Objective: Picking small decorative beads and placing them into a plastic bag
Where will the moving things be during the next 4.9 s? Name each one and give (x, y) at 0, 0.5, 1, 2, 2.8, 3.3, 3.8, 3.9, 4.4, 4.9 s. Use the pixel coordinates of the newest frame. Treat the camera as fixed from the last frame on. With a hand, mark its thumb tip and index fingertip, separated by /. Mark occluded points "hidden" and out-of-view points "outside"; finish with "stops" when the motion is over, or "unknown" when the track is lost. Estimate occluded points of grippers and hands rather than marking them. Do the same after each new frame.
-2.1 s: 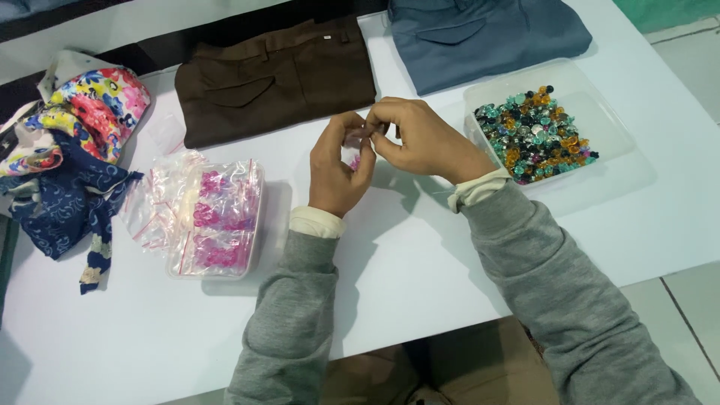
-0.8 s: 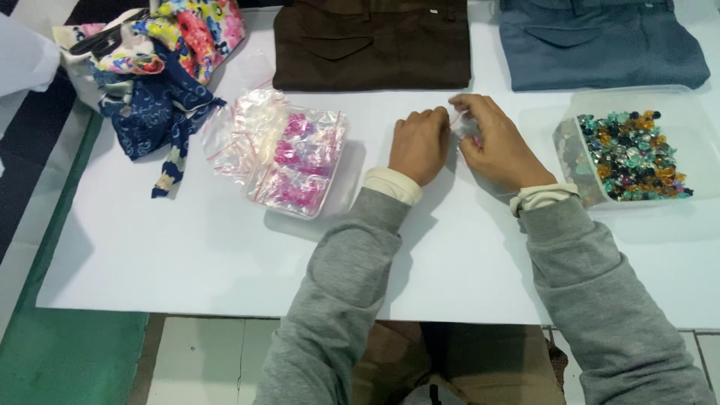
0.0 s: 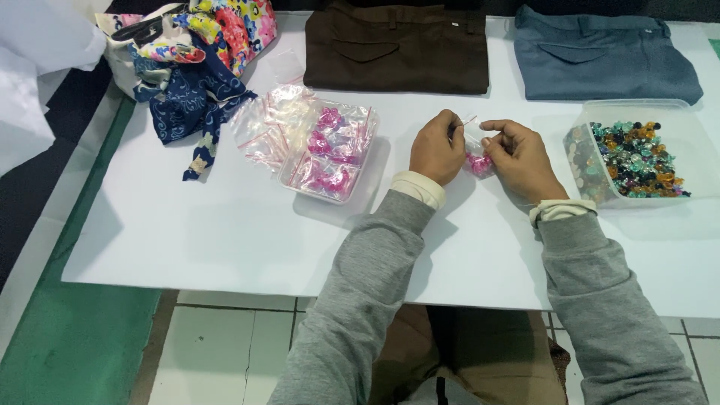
small zip bag of pink beads: (477, 153) (420, 145) (338, 138) (364, 138) stops
left hand: (461, 130)/(460, 129) (405, 130)/(403, 130) (318, 143)/(310, 145) (520, 161)/(517, 153) (612, 147)/(627, 138) (612, 150)/(625, 140) (607, 155)/(625, 138) (613, 153)/(625, 138) (616, 148)/(626, 135) (639, 142)/(651, 123)
right hand: (485, 142)/(479, 129) (428, 140)/(424, 131) (353, 138)/(351, 121) (583, 145)/(564, 147) (644, 140)/(628, 160) (650, 148)/(620, 156) (670, 132)/(654, 144) (676, 126)/(649, 131) (647, 138)/(639, 140) (670, 123)/(650, 121)

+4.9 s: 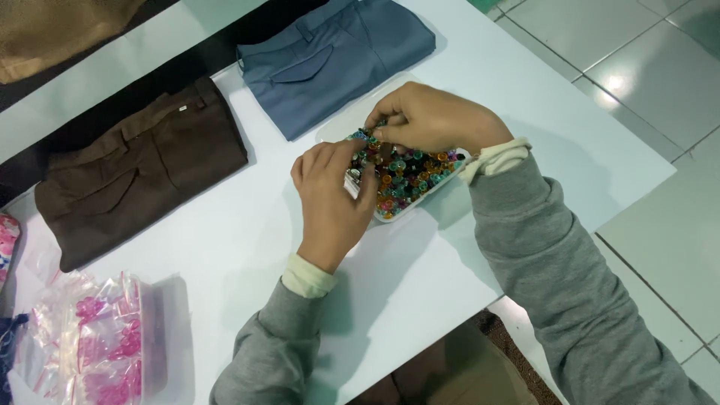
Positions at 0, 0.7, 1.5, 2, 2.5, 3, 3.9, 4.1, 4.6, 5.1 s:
left hand: (369, 168)/(365, 146) (373, 153)/(372, 146) (363, 154)/(367, 145) (363, 154)/(368, 147) (364, 154)/(367, 146) (379, 151)/(378, 137) (371, 159)/(370, 147) (371, 159)/(370, 149) (370, 155)/(371, 146) (370, 150)/(370, 139)
right hand: (382, 134)/(374, 133) (396, 152)/(390, 152) (393, 135)/(393, 134) (401, 148)/(396, 131) (391, 133)/(394, 139) (387, 133)/(367, 125) (401, 152)/(390, 144) (398, 147)/(401, 154) (383, 143)/(382, 147) (373, 139)/(368, 133)

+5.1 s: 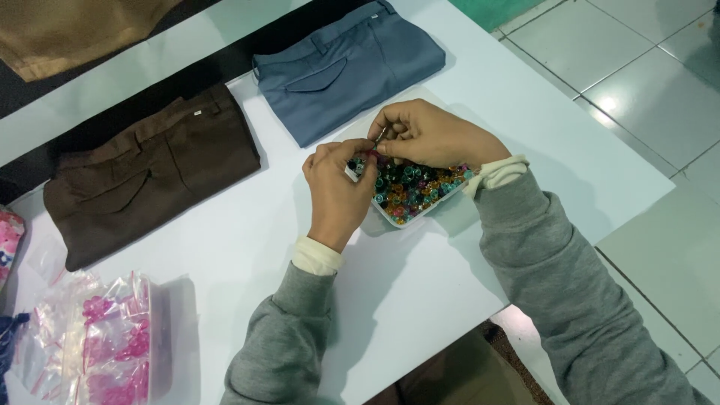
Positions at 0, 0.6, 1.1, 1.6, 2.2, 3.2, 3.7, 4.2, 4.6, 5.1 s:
pink bead: (372, 152) (352, 150) (292, 206) (262, 217) (258, 226) (258, 226) hidden hidden hidden (259, 228)
pink bead: hidden (372, 129) hidden hidden (282, 209) stops
left hand: (373, 161)/(373, 150) (353, 151)/(350, 143) (293, 206)/(279, 210) (264, 224)/(257, 220) (255, 236)/(249, 226) (260, 233)/(249, 223) (260, 231)/(264, 272) (294, 240)/(285, 231) (307, 239)/(310, 238) (392, 180)/(395, 172)
right hand: (377, 151)/(372, 145) (364, 139)/(357, 129) (344, 121)/(340, 120) (280, 244)/(269, 243) (263, 229)/(254, 214) (271, 227)/(260, 217) (286, 240)/(311, 249) (362, 129)/(372, 141) (426, 166)/(436, 168) (416, 151)/(422, 149)

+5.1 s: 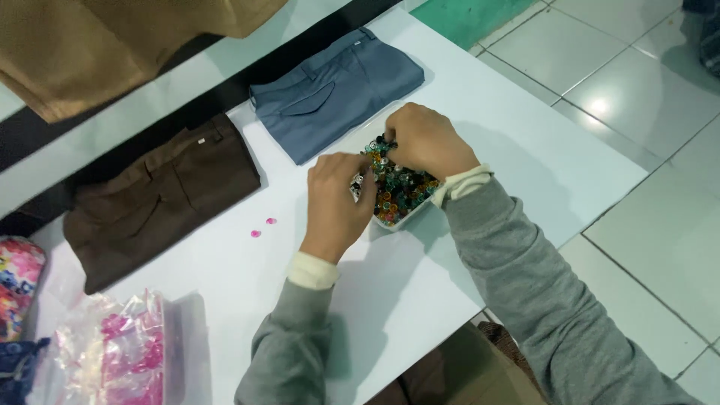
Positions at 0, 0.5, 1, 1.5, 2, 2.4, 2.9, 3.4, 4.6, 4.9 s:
left hand: (369, 174)/(371, 167) (358, 173)/(369, 168) (369, 169)/(365, 149) (369, 169)/(368, 166) (361, 174)/(364, 161) (361, 171)/(364, 158) (366, 183)/(366, 177) (366, 170)/(373, 168) (370, 162)/(378, 156) (369, 151)/(372, 143)
right hand: (392, 148)/(397, 147) (398, 146)/(401, 150) (374, 152)/(378, 171) (397, 159)/(412, 162) (378, 149)/(377, 160) (384, 162)/(376, 169) (400, 155)/(401, 158) (395, 151)/(385, 151) (391, 139)/(393, 142) (368, 135)/(367, 131)

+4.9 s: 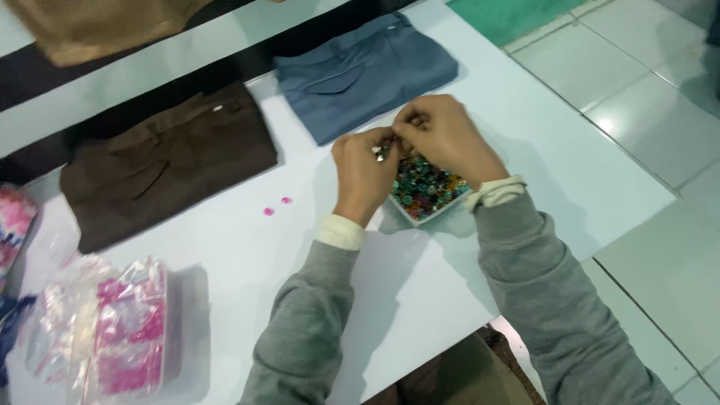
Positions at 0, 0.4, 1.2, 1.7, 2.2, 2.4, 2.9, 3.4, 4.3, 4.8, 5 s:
pink bead: (287, 200) (287, 200) (287, 200) (287, 200) (280, 202) (278, 204) (276, 212) (280, 210) (288, 206) stops
pink bead: hidden (356, 138) (277, 224) stops
left hand: (396, 143)/(399, 135) (356, 146)/(356, 134) (271, 234)/(272, 225) (269, 234)/(268, 226) (250, 229)/(246, 215) (256, 222)/(255, 215) (251, 221)/(246, 226) (283, 241)/(280, 268) (376, 160)/(386, 158) (405, 178)/(409, 177) (400, 176)/(399, 174)
right hand: (399, 126)/(397, 122) (353, 119)/(356, 117) (285, 223)/(285, 220) (280, 221)/(279, 218) (281, 204)/(278, 197) (277, 207)/(272, 205) (282, 217)/(286, 216) (291, 226)/(326, 231) (435, 137)/(435, 142) (439, 142)/(440, 148) (428, 151)/(430, 154)

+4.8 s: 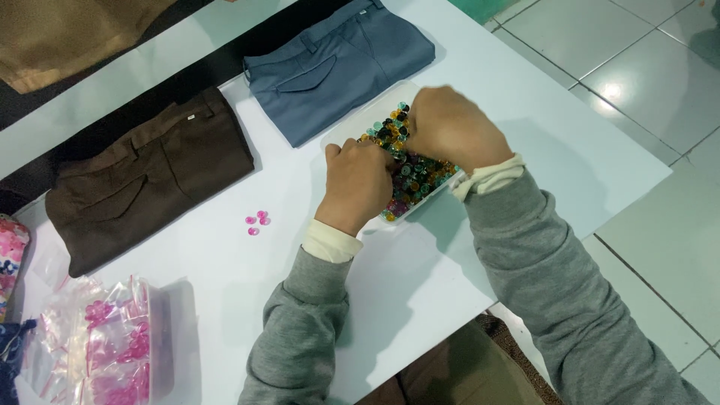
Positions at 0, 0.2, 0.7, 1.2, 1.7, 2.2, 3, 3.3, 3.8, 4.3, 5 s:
pink bead: hidden hidden hidden hidden hidden hidden hidden hidden (370, 129) (305, 210) (258, 246)
left hand: (382, 175)/(386, 174) (376, 173)/(375, 171) (376, 144)/(368, 124) (373, 167)/(377, 155) (373, 188)/(370, 184) (368, 187)/(369, 180) (365, 178)/(368, 169) (375, 161)/(375, 165) (366, 135)/(370, 125) (305, 218)/(305, 206) (258, 256)/(254, 250)
right hand: (412, 135)/(415, 141) (403, 145)/(405, 148) (393, 127)/(385, 135) (402, 165)/(399, 164) (419, 140)/(412, 146) (407, 163)/(409, 166) (413, 153)/(390, 143) (402, 149)/(394, 154) (383, 137)/(377, 137) (351, 126)/(349, 114) (261, 247)/(258, 244)

